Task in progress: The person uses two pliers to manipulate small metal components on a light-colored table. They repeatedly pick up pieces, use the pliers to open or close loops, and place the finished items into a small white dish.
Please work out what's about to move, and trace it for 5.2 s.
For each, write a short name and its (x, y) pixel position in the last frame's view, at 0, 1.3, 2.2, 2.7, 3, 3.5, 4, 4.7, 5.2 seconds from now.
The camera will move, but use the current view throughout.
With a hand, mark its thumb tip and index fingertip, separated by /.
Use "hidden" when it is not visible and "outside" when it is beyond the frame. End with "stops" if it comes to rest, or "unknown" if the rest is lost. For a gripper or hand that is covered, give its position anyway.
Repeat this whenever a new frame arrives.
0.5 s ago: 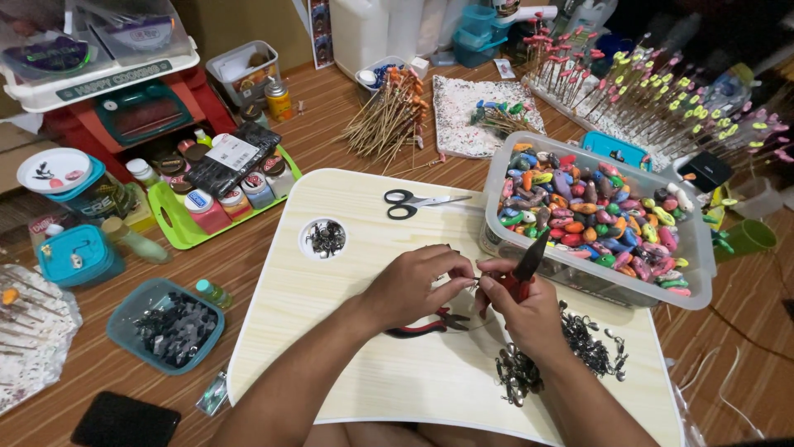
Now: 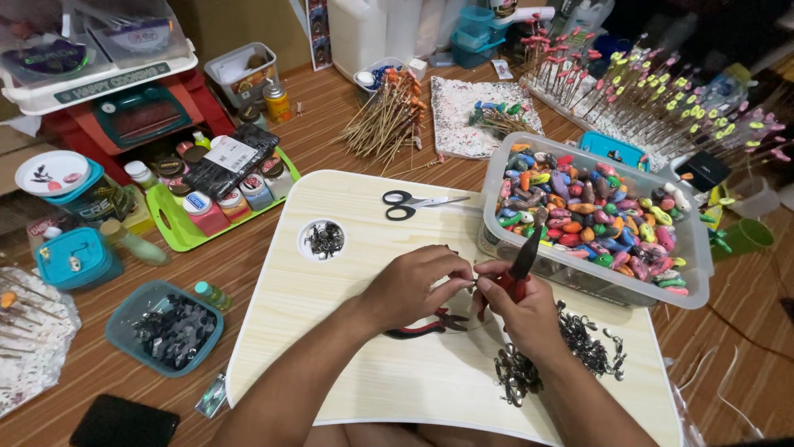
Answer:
red-handled long-nose pliers: (520, 272) (505, 263) (528, 250) (523, 252) (520, 252) stops
small tangle of metal swivels: hidden (422, 267) (422, 267) (420, 267) (420, 267) (418, 267) (396, 259) (416, 268) (419, 269)
left hand: (462, 283)/(470, 274) (368, 213)/(374, 203) (401, 262)/(408, 254) (431, 270)/(431, 267) (431, 258)/(429, 250) (413, 252)/(412, 252) (374, 253)/(370, 252) (403, 268)/(402, 264) (413, 276)/(416, 258)
right hand: (485, 288)/(480, 270) (492, 289)/(487, 266) (507, 272)/(504, 257) (500, 276)/(502, 257) (497, 279)/(499, 259) stops

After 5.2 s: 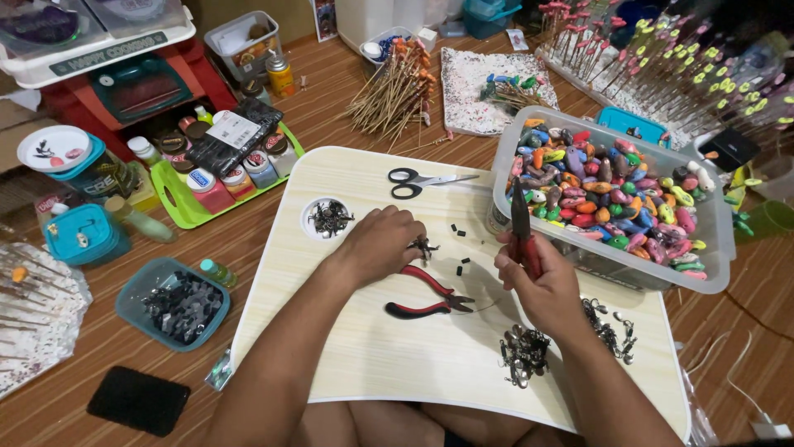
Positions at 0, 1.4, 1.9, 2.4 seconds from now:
red-handled long-nose pliers: (522, 233) (509, 239) stops
left hand: (417, 256)/(420, 237) (415, 225)/(408, 226) (410, 227)/(415, 223) (416, 216)/(418, 206)

